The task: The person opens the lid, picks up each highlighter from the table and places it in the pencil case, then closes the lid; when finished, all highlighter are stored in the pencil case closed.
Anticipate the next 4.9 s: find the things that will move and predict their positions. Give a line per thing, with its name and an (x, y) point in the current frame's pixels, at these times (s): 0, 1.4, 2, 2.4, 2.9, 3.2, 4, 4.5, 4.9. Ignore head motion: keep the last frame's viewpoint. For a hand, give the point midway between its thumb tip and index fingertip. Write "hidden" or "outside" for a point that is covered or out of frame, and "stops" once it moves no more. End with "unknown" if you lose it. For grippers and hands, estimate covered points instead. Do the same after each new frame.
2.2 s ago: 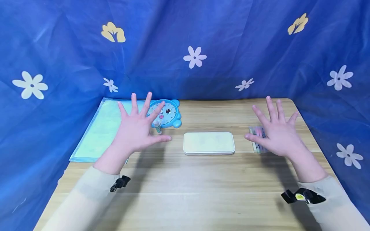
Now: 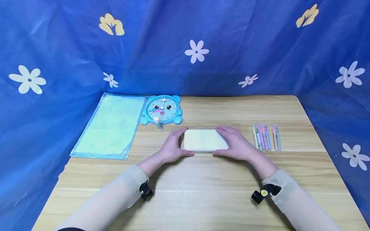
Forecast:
white pencil case: (208, 141) (207, 140) (208, 140) (210, 140) (211, 140) (210, 136) (210, 131) stops
right hand: (205, 140) (202, 140) (202, 140) (210, 135) (218, 128) (222, 121) (222, 110) stops

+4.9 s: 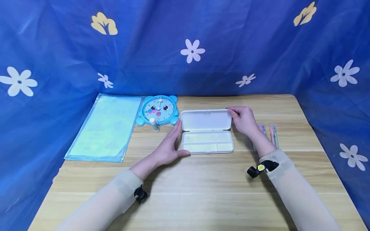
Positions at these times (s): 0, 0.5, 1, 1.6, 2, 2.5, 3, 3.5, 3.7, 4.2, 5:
yellow highlighter: (253, 138) (253, 138) (253, 138) (253, 138) (253, 138) (253, 138) (253, 138) (253, 138) (253, 138) (251, 139) (249, 129)
right hand: (218, 109) (218, 109) (218, 109) (219, 109) (226, 109) (233, 112) (240, 120) (242, 130) (243, 133) (241, 136) (240, 129)

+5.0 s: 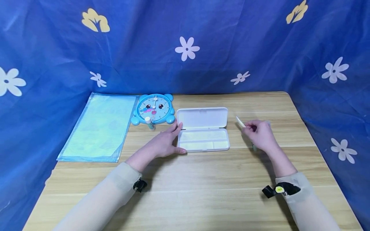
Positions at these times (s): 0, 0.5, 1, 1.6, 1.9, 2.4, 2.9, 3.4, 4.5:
yellow highlighter: (244, 126) (238, 119) (225, 121) (204, 133) (200, 138) stops
right hand: (235, 127) (228, 120) (214, 122) (195, 133) (191, 137) (190, 138) (194, 135) (209, 125) (241, 129)

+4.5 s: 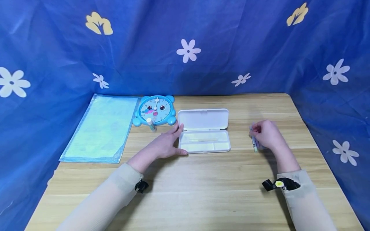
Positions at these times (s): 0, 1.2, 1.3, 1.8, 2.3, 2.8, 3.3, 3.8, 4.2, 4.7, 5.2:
green highlighter: (254, 139) (245, 122) (243, 121) (225, 121) (209, 129) (203, 137) stops
right hand: (242, 131) (231, 119) (228, 119) (209, 120) (193, 129) (188, 137) (186, 138) (189, 136) (207, 127) (231, 125) (245, 132)

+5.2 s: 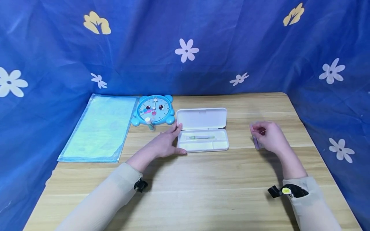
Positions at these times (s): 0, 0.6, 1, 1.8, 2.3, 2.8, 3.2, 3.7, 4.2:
pink highlighter: (254, 137) (254, 136) (252, 135) (247, 124) (230, 121) (212, 127) (201, 132) stops
right hand: (243, 131) (244, 135) (243, 136) (237, 124) (220, 121) (199, 127) (190, 132) (187, 135) (192, 132)

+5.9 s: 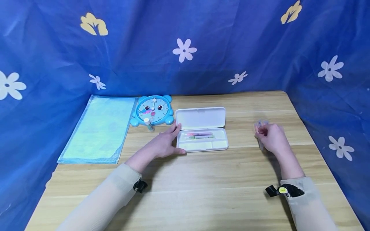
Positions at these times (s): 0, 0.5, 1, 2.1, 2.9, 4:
orange highlighter: (258, 136) (257, 135) (255, 125) (212, 120) (197, 132) (198, 132)
right hand: (248, 133) (247, 134) (245, 125) (200, 121) (184, 133) (186, 133)

